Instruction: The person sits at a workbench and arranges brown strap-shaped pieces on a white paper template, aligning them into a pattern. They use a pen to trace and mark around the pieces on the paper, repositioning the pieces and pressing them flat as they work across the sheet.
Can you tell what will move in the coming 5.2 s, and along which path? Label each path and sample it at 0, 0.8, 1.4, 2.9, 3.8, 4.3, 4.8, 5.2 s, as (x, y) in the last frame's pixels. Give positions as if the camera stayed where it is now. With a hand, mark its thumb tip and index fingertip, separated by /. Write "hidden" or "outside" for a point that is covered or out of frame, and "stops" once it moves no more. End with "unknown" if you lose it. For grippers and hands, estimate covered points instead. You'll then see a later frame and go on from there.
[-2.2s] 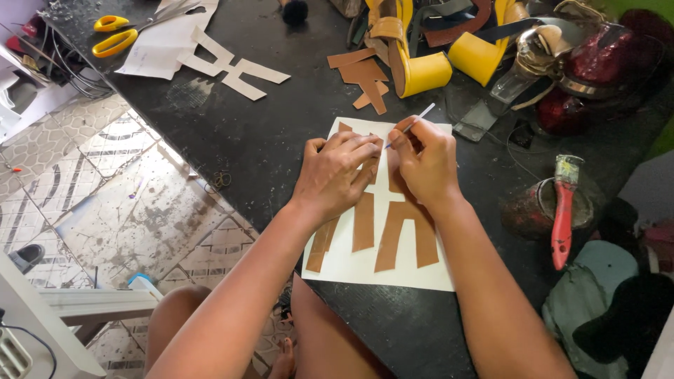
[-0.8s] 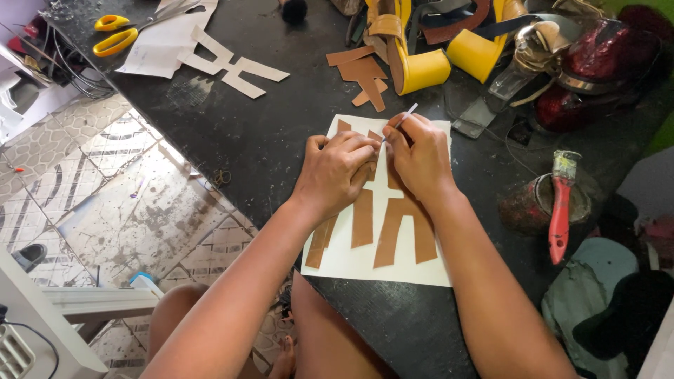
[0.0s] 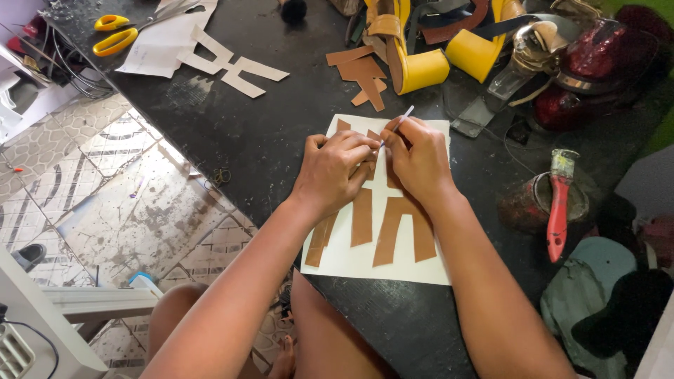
thin white pen refill with blue tip: (396, 126) (391, 130) (390, 132) (387, 136) (393, 129) (395, 132) (400, 124) (408, 123)
right hand: (387, 132)/(389, 133) (382, 140)/(385, 140) (381, 141)/(383, 139) (378, 152)/(378, 150) (384, 136)/(386, 142) (383, 135)/(385, 139) (389, 132)/(389, 139) (392, 132)/(396, 132)

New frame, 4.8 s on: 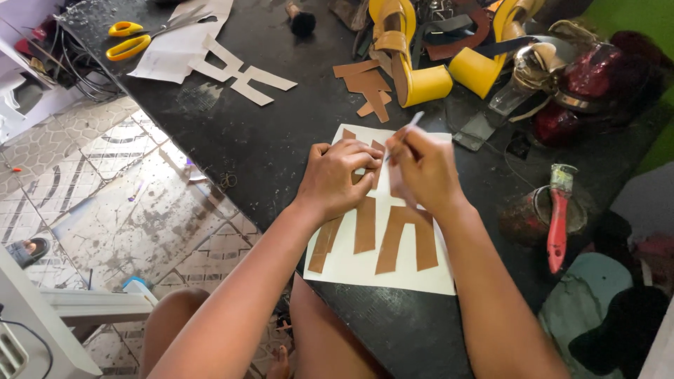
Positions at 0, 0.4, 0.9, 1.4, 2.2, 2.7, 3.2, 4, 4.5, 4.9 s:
thin white pen refill with blue tip: (403, 136) (411, 136) (401, 140) (396, 142) (391, 148) (387, 153) (437, 121) (422, 167) (403, 180) (397, 184)
right hand: (392, 144)/(392, 150) (395, 144)/(399, 143) (390, 148)/(393, 147) (386, 152)/(388, 149) (382, 162)/(382, 160) (382, 169)/(378, 166) (405, 133)/(407, 135) (401, 170)/(402, 171) (383, 187)/(390, 185) (380, 187)/(386, 186)

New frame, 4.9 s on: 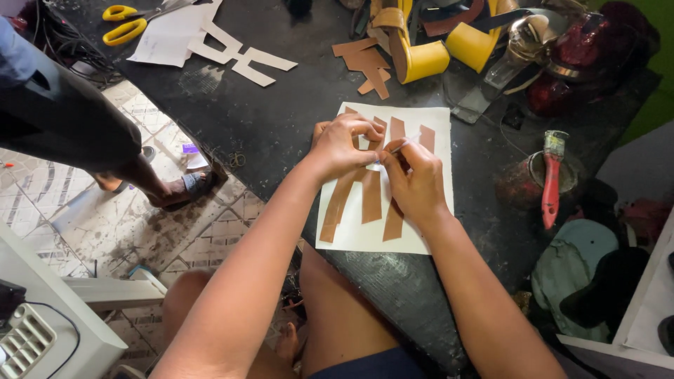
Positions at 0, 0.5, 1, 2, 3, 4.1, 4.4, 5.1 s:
left hand: (379, 158)/(376, 143) (379, 158)/(375, 144) (376, 159)/(375, 144) (371, 162)/(376, 149) (372, 162)/(380, 145) (365, 164)/(380, 145) (364, 163)/(381, 147) (361, 175)/(384, 149)

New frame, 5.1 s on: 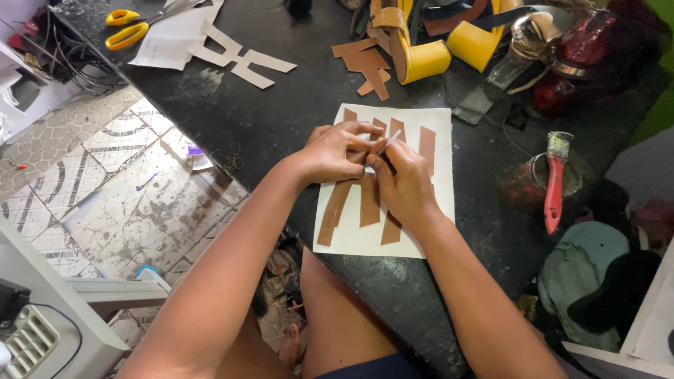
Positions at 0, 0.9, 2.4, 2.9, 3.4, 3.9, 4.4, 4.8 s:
left hand: (360, 175)/(383, 148) (359, 176)/(383, 150) (363, 168)/(382, 140) (365, 166)/(379, 140) stops

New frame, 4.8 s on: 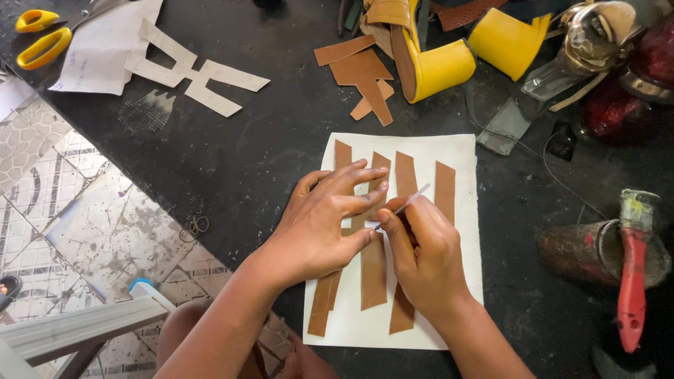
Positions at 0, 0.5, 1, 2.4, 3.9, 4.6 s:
thin white pen refill with blue tip: (402, 206) (402, 208) (402, 209) (425, 210) (407, 220) (443, 210)
right hand: (383, 213)/(388, 215) (384, 213)/(389, 216) (385, 212)/(390, 215) (402, 212)/(404, 214) (390, 222)/(397, 229) (419, 209)/(417, 213)

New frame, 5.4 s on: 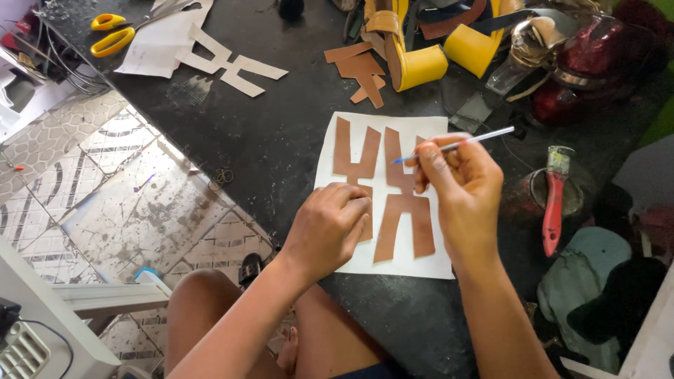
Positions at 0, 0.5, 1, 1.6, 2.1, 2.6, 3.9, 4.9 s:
thin white pen refill with blue tip: (454, 145) (401, 187) (400, 186) (396, 185) (394, 183) (391, 191) (389, 193) (435, 182)
right hand: (427, 148)/(422, 151) (386, 187)/(391, 188) (383, 187)/(388, 186) (383, 188)/(387, 188) (383, 184)/(386, 184) (377, 194)/(382, 197) (374, 197)/(382, 200) (410, 180)/(407, 184)

